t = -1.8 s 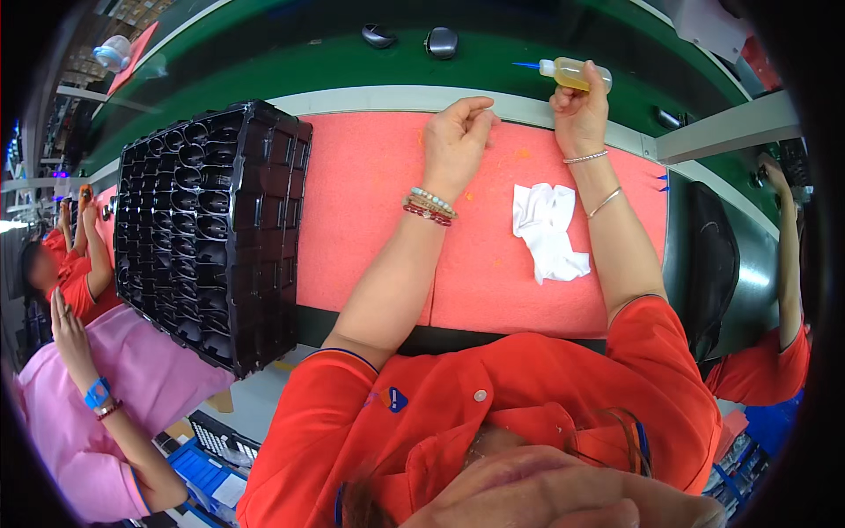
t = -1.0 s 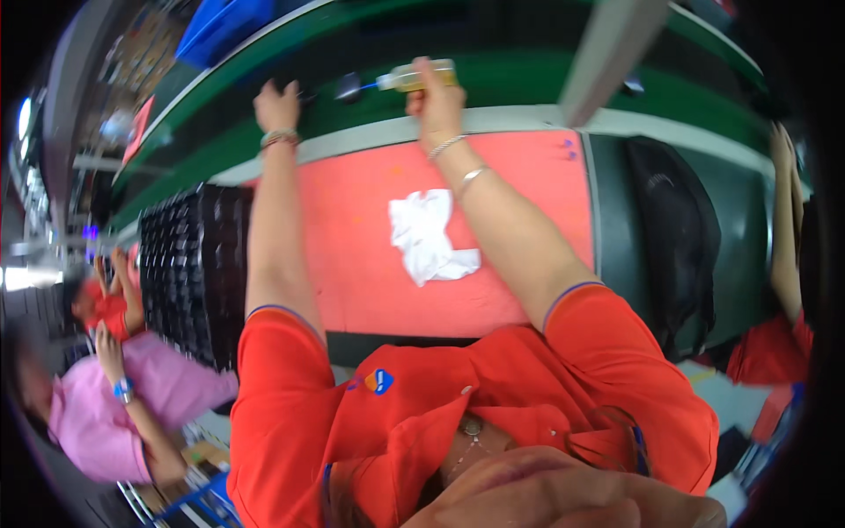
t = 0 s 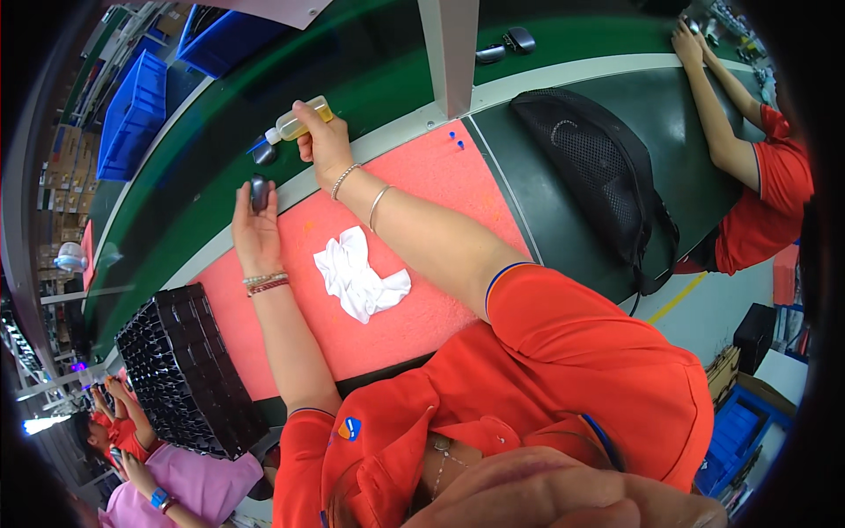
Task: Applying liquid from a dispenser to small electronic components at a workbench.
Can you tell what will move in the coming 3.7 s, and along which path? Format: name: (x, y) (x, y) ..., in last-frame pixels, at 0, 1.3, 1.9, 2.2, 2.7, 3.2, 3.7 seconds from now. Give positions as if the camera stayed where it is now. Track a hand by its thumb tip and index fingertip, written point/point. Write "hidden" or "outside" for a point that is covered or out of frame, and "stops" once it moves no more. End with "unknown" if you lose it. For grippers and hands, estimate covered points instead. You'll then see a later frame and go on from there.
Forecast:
squeeze bottle with blue needle tip: (301, 120) (282, 152) (299, 127) (294, 134) (299, 127) (365, 81) (350, 90)
black oval case lid: (259, 194) (260, 194) (256, 195) (255, 196) (251, 200) (276, 157) (346, 99)
left hand: (246, 192)/(251, 183) (289, 185)/(273, 170) (291, 185)/(274, 172) (292, 185)/(275, 170) (291, 186)/(275, 172) (311, 147)/(287, 141) (313, 174)/(292, 162)
right hand: (298, 103)/(299, 123) (265, 152)/(280, 142) (280, 122)/(296, 116) (275, 133)/(294, 124) (281, 124)/(298, 117) (376, 58)/(362, 83) (361, 64)/(351, 89)

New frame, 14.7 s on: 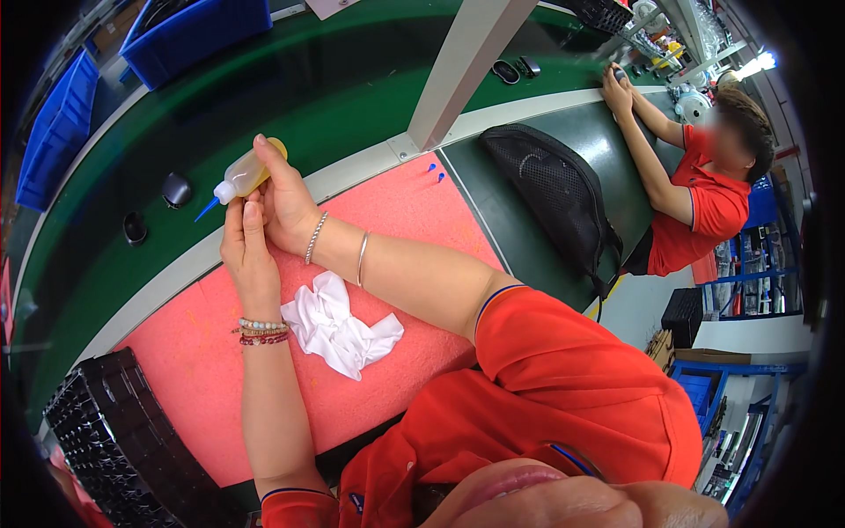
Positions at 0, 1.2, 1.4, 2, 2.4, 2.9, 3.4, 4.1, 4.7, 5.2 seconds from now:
left hand: (248, 204)/(245, 184) (250, 203)/(245, 181) (254, 202)/(245, 181) (268, 205)/(250, 181) (251, 206)/(248, 185) stops

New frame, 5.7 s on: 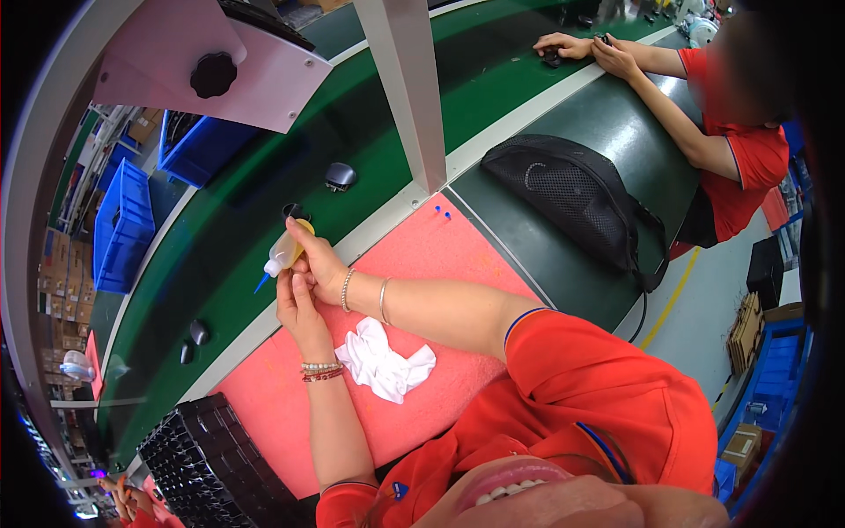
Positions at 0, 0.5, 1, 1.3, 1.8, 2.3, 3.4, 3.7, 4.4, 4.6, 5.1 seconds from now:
squeeze bottle with blue needle tip: (289, 247) (281, 237) (258, 252) (267, 227) (267, 230) (290, 219) (286, 247) (286, 247) (293, 225) (295, 224) (314, 177)
black oval case lid: (293, 213) (293, 213) (293, 213) (322, 200) (266, 285) (235, 321) (225, 348) (227, 344) (237, 334) (239, 329) (255, 324)
left hand: (295, 277)/(287, 261) (279, 278)/(276, 262) (292, 206)/(272, 203) (317, 190)/(302, 182) (256, 262)/(261, 251) (291, 283)/(272, 271) (289, 282)/(273, 270) (289, 282)/(273, 270) (293, 281)/(274, 270) (294, 280)/(275, 268) (303, 269)/(289, 262)
right hand: (292, 219)/(295, 254) (287, 204)/(283, 244) (271, 203)/(262, 224) (277, 190)/(265, 217) (280, 190)/(271, 238) (279, 199)/(290, 217) (269, 249)/(283, 241) (269, 248)/(284, 241) (276, 225)/(291, 219) (276, 225)/(293, 217) (303, 166)/(304, 168)

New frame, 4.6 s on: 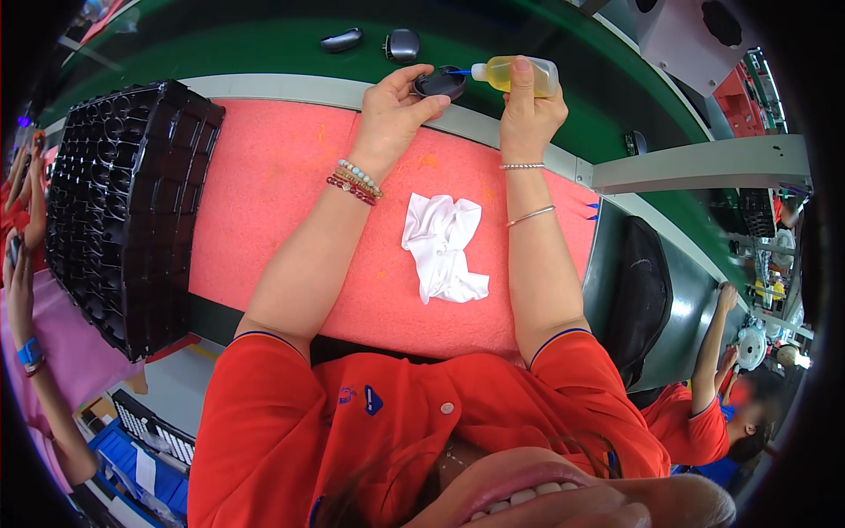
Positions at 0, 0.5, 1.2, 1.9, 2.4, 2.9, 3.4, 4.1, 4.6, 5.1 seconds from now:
squeeze bottle with blue needle tip: (519, 75) (573, 78) (593, 77) (558, 75) (556, 74) (527, 69) (525, 68) (603, 89) (551, 74) (524, 75)
black oval case lid: (440, 84) (439, 97) (535, 110) (594, 126) (594, 126) hidden hidden hidden hidden hidden
black oval case lid: (341, 41) (341, 41) (341, 41) (431, 59) (365, 54) (488, 65) (508, 70) (384, 63) (390, 59) (442, 62)
left hand: (445, 99)/(432, 70) (460, 103)/(449, 81) (493, 73)/(489, 54) (428, 51)/(406, 45) (388, 39)/(392, 40) (424, 80)/(410, 57) (418, 78)/(408, 55) (442, 80)/(427, 52) (450, 82)/(436, 53) (443, 85)/(432, 55)
right hand: (517, 59)/(515, 67) (585, 65)/(573, 63) (620, 69)/(593, 69) (580, 64)/(554, 71) (579, 60)/(547, 66) (553, 60)/(527, 64) (554, 63)/(525, 63) (630, 97)/(589, 91) (572, 67)/(554, 64) (532, 58)/(519, 70)

